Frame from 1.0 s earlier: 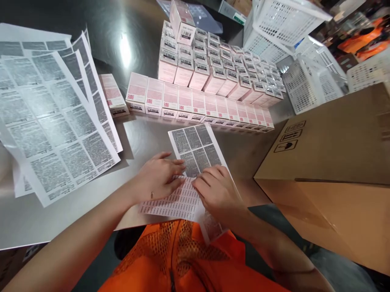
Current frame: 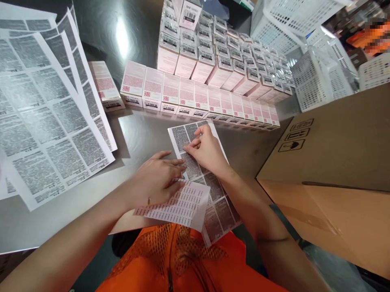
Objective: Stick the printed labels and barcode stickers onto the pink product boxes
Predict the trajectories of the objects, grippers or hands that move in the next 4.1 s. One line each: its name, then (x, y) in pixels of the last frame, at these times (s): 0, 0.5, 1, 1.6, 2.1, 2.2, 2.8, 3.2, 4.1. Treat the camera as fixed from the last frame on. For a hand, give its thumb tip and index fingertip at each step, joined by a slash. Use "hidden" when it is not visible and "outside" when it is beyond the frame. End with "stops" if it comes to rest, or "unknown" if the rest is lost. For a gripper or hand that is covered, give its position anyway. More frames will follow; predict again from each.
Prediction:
white sheet of small stickers: (175, 204) (175, 205) (176, 205) (168, 208) (178, 206) (180, 205) (173, 208) stops
left hand: (182, 182)/(180, 184) (181, 182)/(182, 184) (182, 182)/(181, 184) (182, 183)/(187, 179) (182, 185)/(185, 182) (181, 186)/(185, 181) (181, 184)/(189, 181) (181, 184)/(177, 189) (182, 184)/(178, 189)
right hand: (185, 146)/(194, 135) (200, 141)/(205, 148) (198, 142)/(204, 144) (191, 184)/(189, 186) (190, 193)/(195, 198) (191, 193)/(195, 197) (210, 174)/(214, 172) (212, 139)/(222, 131) (211, 139)/(223, 129)

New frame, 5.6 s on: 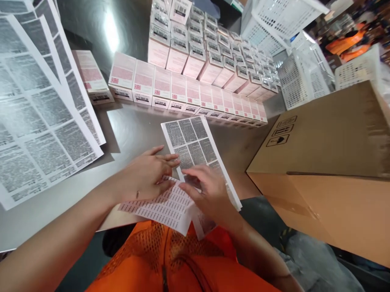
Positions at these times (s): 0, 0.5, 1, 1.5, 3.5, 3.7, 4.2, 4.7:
white sheet of small stickers: (161, 205) (166, 202) (162, 204) (168, 203) (168, 204) (173, 200) (174, 198) (169, 201)
left hand: (170, 182)/(172, 183) (168, 180)/(172, 180) (167, 180)/(172, 182) (166, 181)/(167, 185) (167, 181)/(168, 185) (169, 181)/(170, 182) (176, 172)/(178, 169) (175, 173)/(176, 172)
right hand: (182, 180)/(181, 172) (185, 182)/(180, 180) (183, 190)/(180, 195) (206, 160)/(217, 155) unknown

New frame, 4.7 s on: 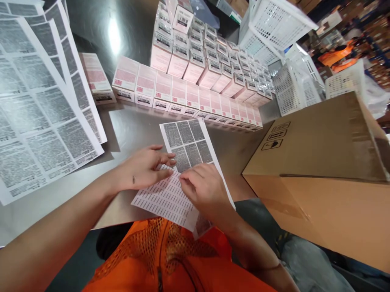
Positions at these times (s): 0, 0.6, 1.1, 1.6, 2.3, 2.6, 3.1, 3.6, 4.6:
white sheet of small stickers: (167, 199) (157, 210) (151, 208) (152, 208) (150, 208) (150, 208) (150, 210) (153, 216) (159, 190)
left hand: (173, 172)/(174, 172) (167, 181)/(164, 183) (163, 180)/(156, 184) (163, 181)/(155, 185) (163, 182)/(155, 185) (163, 179)/(156, 184) (163, 182)/(156, 185) (162, 186)/(161, 188) (169, 182)/(177, 169)
right hand: (184, 178)/(182, 183) (208, 179)/(216, 170) (197, 195)/(204, 186) (197, 198)/(205, 188) (210, 191)/(211, 196) (208, 189)/(209, 196) (208, 186)/(218, 185) (169, 188)/(165, 187) (169, 189)/(168, 188)

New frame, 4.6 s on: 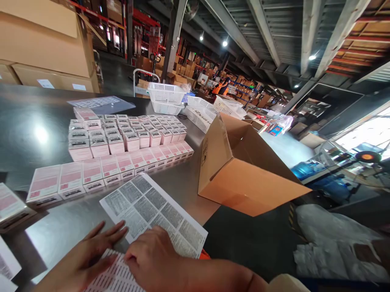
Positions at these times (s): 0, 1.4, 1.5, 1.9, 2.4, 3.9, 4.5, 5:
white sheet of small stickers: (113, 276) outside outside outside outside outside outside outside
sheet of grey printed labels: (155, 221) (155, 221) (155, 221) (155, 221) (155, 221) (150, 218) (119, 191) (119, 191)
stack of grey label sheets: hidden hidden hidden hidden hidden (144, 226) (116, 195) (116, 195)
left hand: (121, 256)/(131, 235) (114, 253)/(113, 260) (114, 254)/(113, 260) (114, 254)/(116, 260) (114, 250)/(117, 256) (112, 259)/(113, 267) (117, 269)/(113, 283) (116, 268)/(115, 281)
right hand: (126, 264)/(126, 264) (176, 217)/(180, 203) (176, 217)/(181, 204) (180, 218)/(183, 206) (178, 219)/(184, 225) (161, 197)/(173, 176) (154, 192)/(166, 176) (152, 230)/(160, 213)

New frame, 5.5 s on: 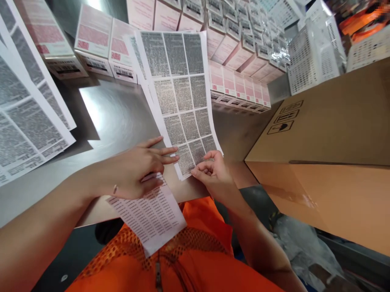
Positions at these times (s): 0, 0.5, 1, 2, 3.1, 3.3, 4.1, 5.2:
white sheet of small stickers: (148, 213) (168, 205) (154, 225) (147, 219) (149, 227) (148, 228) (144, 219) (166, 187)
left hand: (156, 179)/(152, 187) (177, 172)/(173, 175) (180, 166)/(174, 173) (176, 164)/(169, 170) (178, 168)/(176, 172) (178, 168)/(175, 174) (172, 165)/(174, 152) (171, 158)/(174, 140)
right hand: (192, 169)/(203, 160) (195, 171)/(210, 161) (187, 172)/(200, 160) (192, 169)/(202, 158) (187, 172)/(188, 166) (180, 169)/(180, 166) (206, 162)/(209, 169) (178, 182)/(180, 166)

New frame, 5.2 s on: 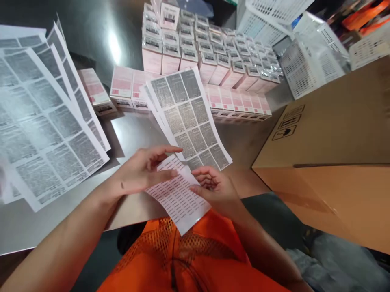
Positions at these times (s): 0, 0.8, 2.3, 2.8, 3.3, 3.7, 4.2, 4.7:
white sheet of small stickers: (179, 193) (180, 204) hidden hidden (182, 213) (179, 218) (177, 219) (174, 222)
sheet of grey printed labels: (189, 124) (189, 124) (189, 124) (189, 124) (189, 124) (192, 132) (180, 49) outside
left hand: (181, 168)/(183, 153) (184, 174)/(184, 176) unknown
right hand: (188, 189)/(189, 175) (192, 176)/(192, 180) (230, 161)/(241, 155) (229, 162)/(239, 156) (232, 158)/(249, 151) (214, 132)/(227, 124) (223, 86)/(255, 84) (168, 121)/(171, 107)

